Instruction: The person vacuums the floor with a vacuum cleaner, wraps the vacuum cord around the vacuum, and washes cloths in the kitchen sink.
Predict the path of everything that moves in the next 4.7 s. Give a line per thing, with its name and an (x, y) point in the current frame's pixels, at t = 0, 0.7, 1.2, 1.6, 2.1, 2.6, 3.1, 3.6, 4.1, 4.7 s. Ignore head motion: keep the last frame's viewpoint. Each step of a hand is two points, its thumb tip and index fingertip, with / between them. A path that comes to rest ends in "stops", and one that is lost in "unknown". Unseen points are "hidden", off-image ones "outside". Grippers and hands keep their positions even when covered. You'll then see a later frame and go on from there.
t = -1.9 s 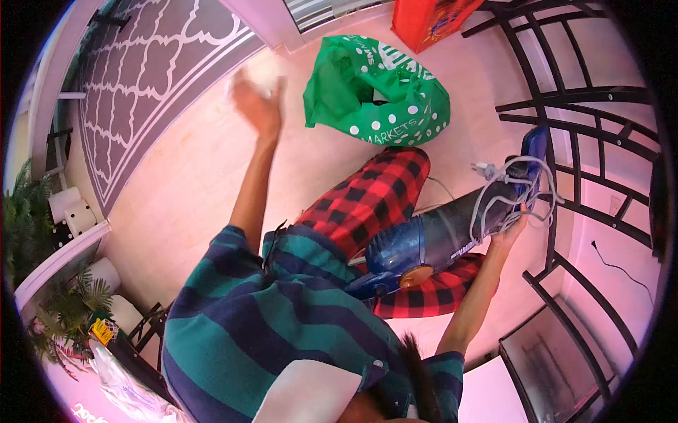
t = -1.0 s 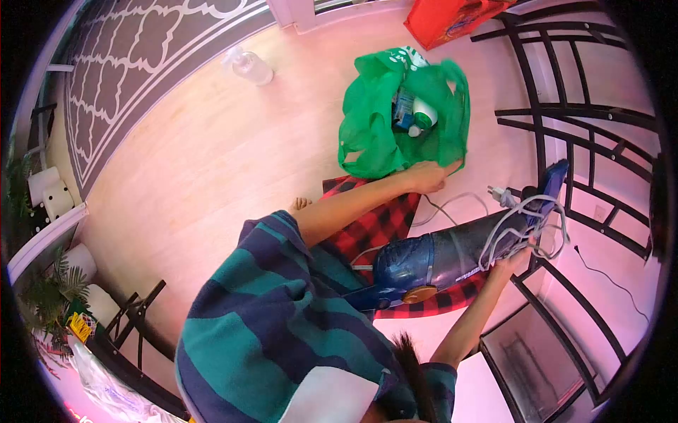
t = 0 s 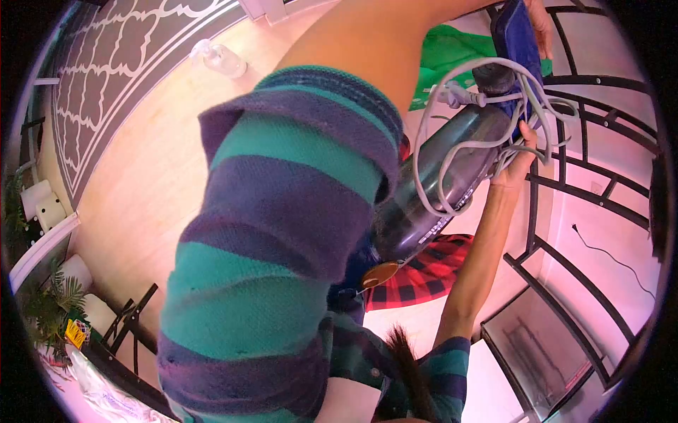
blue corded vacuum cleaner: (436, 174) (423, 180) (424, 204) (437, 194) (447, 165) (467, 146) stops
green polka-dot shopping bag: (450, 58) (393, 74) stops
left hand: (507, 80)/(498, 71) (471, 116)/(463, 100) (421, 182)/(409, 168) (416, 255)/(384, 205) (450, 191)/(426, 156) (445, 176)/(435, 140) (421, 145)/(428, 136) (400, 143)/(402, 139) (379, 56)/(368, 19) (364, 24)/(353, 27)
right hand: (523, 125)/(515, 114) (512, 116)/(504, 117) (511, 162)/(504, 162) (483, 163)/(476, 161) (499, 149)/(492, 151) (524, 141)/(521, 146) (538, 137)/(536, 144) (539, 135)/(538, 142) (530, 116)/(525, 116) (419, 71)/(422, 68)

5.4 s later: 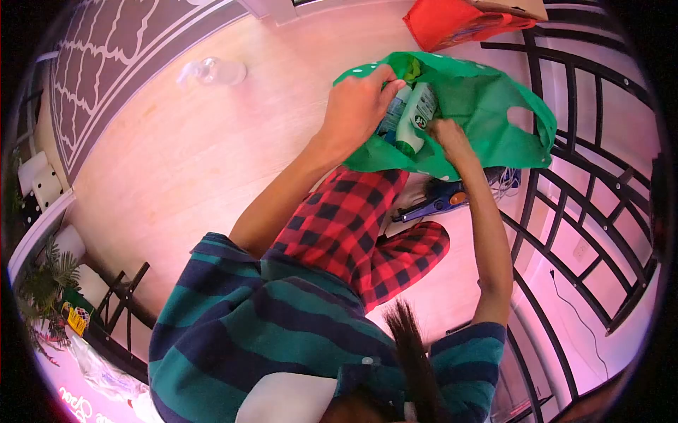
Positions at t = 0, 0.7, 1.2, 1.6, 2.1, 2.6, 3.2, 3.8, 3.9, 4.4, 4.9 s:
green polka-dot shopping bag: (445, 116) (401, 122) (419, 127) (414, 124) (415, 123) (415, 123) (415, 123) (415, 123) (415, 123) (415, 123) hidden
clear spray bottle: (217, 72) (217, 72) (217, 72) (217, 72) (217, 72) (266, 99) outside outside outside outside outside
purple cloth: hidden hidden (474, 129) (536, 307) (481, 370) (490, 359) outside outside outside outside outside
green cloth: hidden hidden (447, 146) (491, 282) (433, 345) (474, 366) outside outside outside outside outside
left hand: (402, 84)/(390, 80) (350, 93)/(342, 90) (374, 101)/(367, 96) (370, 113)/(372, 97) (258, 117)/(218, 111) (289, 111)/(278, 85) outside outside outside outside outside
right hand: (442, 137)/(435, 124) (418, 102)/(434, 93) (485, 132)/(483, 125) (531, 329)/(535, 316) (477, 387)/(481, 374) (482, 382)/(485, 375) outside outside outside outside outside

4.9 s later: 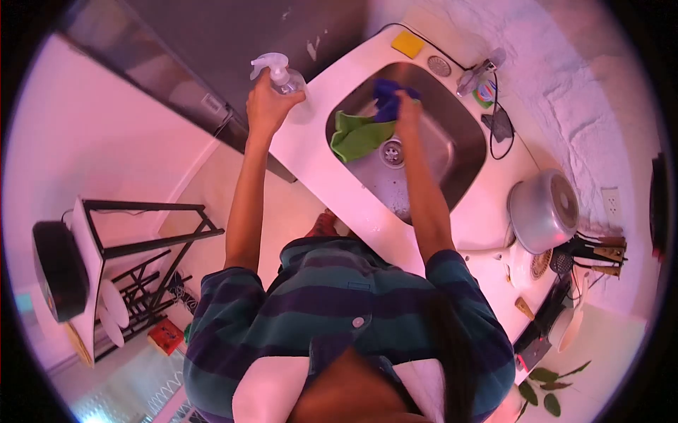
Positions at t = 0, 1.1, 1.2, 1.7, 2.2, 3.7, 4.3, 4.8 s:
clear spray bottle: (288, 87) (314, 64) stops
purple cloth: (392, 98) (422, 118) (418, 120) (398, 118) (424, 115) (415, 120) (420, 144) (411, 132)
green cloth: (360, 136) (448, 118) (444, 120) (435, 129) (441, 128) (433, 119) (462, 130) (494, 187)
left hand: (302, 91)/(282, 66) (448, 117)/(449, 111) (441, 115)/(443, 109) (433, 115)/(431, 112) (455, 109)/(445, 102) (417, 101)/(419, 98) (449, 117)/(441, 114) (443, 114)/(438, 105)
right hand: (396, 93)/(401, 91) (441, 87)/(443, 83) (441, 91)/(446, 86) (436, 99)/(435, 92) (448, 116)/(434, 107) (427, 104)/(432, 101) (464, 118)/(467, 112) (460, 129)/(470, 124)

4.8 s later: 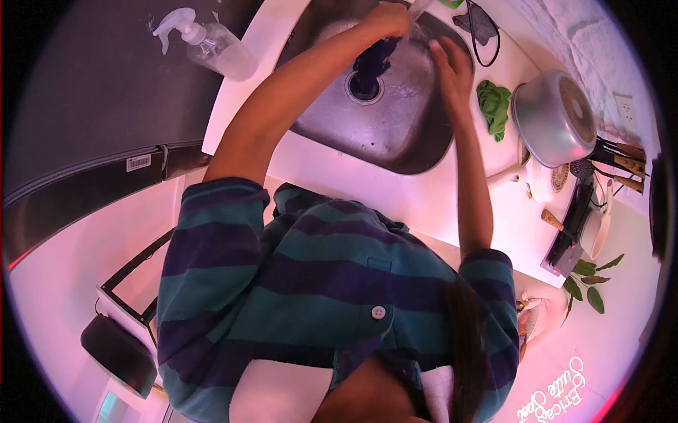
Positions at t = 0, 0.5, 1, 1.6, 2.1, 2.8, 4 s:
purple cloth: (373, 61) (382, 37) (410, 36) (364, 126) (365, 43) (381, 61) (328, 57)
left hand: (405, 30)/(394, 20) (379, 29)/(374, 31) (385, 28)/(379, 21) (366, 38)/(364, 32) (366, 25)/(366, 28) (404, 35)/(407, 35) (328, 49)/(323, 37)
right hand: (433, 49)/(444, 37) (389, 17)/(391, 20) (404, 17)/(395, 22) (351, 112)/(361, 116) (369, 26)/(369, 25) (399, 11)/(381, 18) (323, 27)/(317, 29)

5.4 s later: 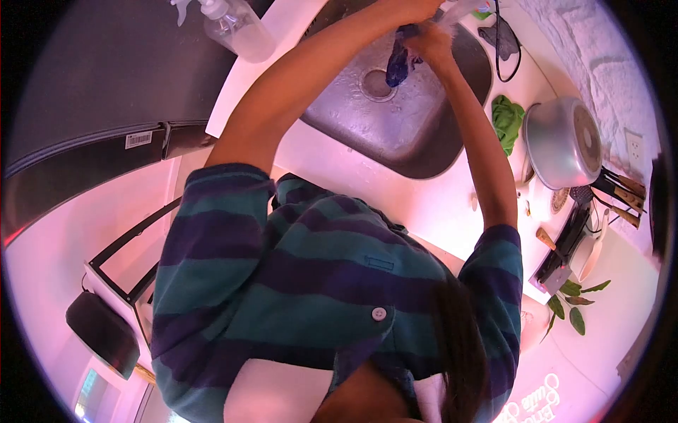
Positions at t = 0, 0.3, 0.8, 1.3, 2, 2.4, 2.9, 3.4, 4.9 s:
clear spray bottle: (236, 27) (236, 27) (236, 27) (236, 27) (236, 27) (236, 27) (236, 27) (213, 301) (299, 420)
purple cloth: (400, 55) (407, 52) (414, 47) (404, 46) (390, 75) (375, 76) (468, 76) (274, 177) (279, 422)
left hand: (430, 3)/outside (439, 17)/outside (441, 55)/(425, 41) (434, 17)/(437, 19) (392, 25)/(393, 54) (365, 27)/(371, 46) (268, 16)/(177, 44) (237, 313)/(174, 316) (296, 422)/outside
right hand: (404, 41)/(413, 28) (421, 49)/(426, 40) (424, 47)/(405, 32) (387, 56)/(387, 52) (368, 79)/(379, 79) (364, 79)/(368, 53) (450, 93)/(450, 70) (263, 193)/(255, 174) outside/(277, 420)

